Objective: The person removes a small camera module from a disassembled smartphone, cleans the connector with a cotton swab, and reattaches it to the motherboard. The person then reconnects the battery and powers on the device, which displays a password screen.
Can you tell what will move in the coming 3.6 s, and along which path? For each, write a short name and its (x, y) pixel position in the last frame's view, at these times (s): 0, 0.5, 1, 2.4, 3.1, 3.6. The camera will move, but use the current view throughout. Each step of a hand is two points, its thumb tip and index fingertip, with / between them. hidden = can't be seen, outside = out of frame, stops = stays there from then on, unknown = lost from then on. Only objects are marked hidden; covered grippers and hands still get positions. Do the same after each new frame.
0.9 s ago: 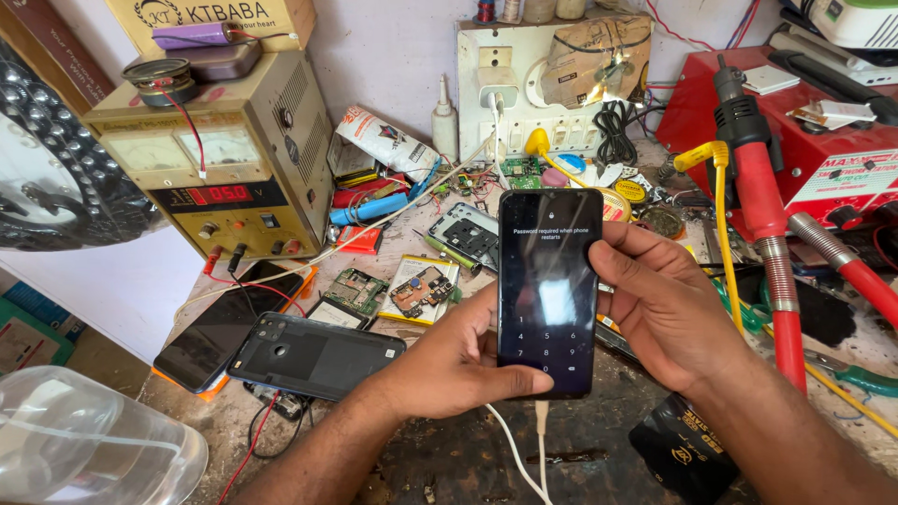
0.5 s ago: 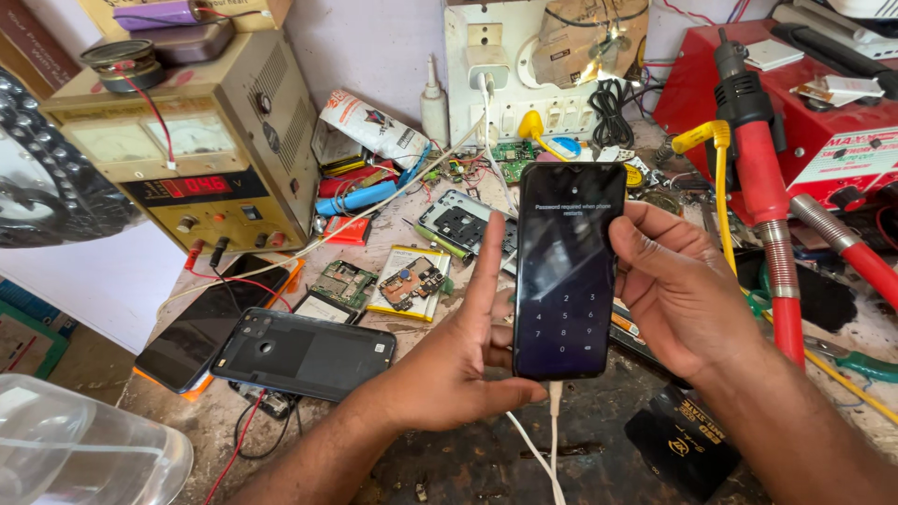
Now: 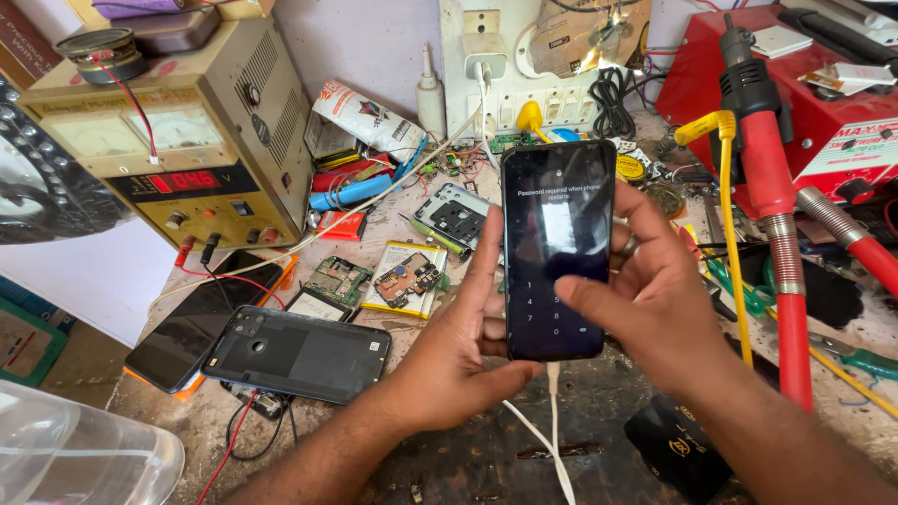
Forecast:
black smartphone with lit screen: (557, 251) (560, 250) (554, 245) (545, 229) (548, 237) (557, 247)
left hand: (531, 368)/(482, 214) (533, 368)/(481, 213) (536, 369)/(476, 209) (528, 350)/(460, 197) (533, 356)/(471, 210) (539, 357)/(481, 221)
right hand: (564, 285)/(583, 186) (561, 294)/(583, 181) (603, 316)/(586, 192) (589, 315)/(577, 209) (584, 276)/(573, 223) (601, 254)/(573, 235)

